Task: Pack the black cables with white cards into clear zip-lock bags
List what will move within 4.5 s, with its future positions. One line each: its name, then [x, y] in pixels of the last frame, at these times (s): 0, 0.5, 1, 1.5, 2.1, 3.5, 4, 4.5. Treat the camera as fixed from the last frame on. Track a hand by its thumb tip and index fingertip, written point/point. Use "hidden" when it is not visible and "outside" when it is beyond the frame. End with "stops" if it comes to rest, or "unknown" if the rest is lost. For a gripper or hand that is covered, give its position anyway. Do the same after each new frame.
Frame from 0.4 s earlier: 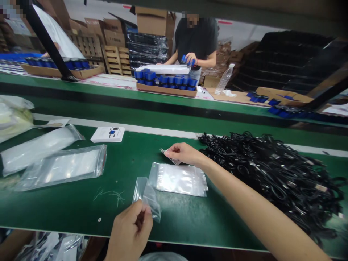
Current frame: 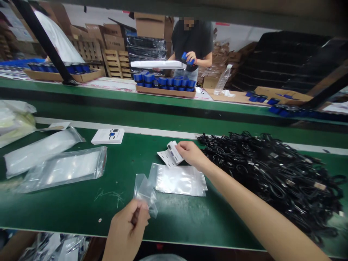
clear zip-lock bag: [145, 193] [129, 176] [117, 170] [127, 173] [146, 179] [149, 200] [149, 201] [143, 204]
white printed card: [175, 152] [145, 214] [142, 214] [151, 209] [160, 214] [149, 198] [147, 200] [141, 203]
coiled black cable: hidden hidden hidden hidden hidden [218, 155] [215, 175] [166, 220]
left hand: [146, 204]/[147, 216] [129, 191]/[134, 201] [119, 183]/[126, 196] [129, 188]/[134, 192] [145, 201]/[144, 214] [159, 212]/[158, 220] [159, 209]/[160, 223] [157, 222]/[163, 220]
right hand: [175, 146]/[179, 155] [151, 213]/[147, 227] [140, 228]/[134, 233] [150, 219]/[155, 231] [169, 220]/[162, 218] [218, 155]/[210, 149] [210, 159]/[203, 171] [166, 224]/[176, 236]

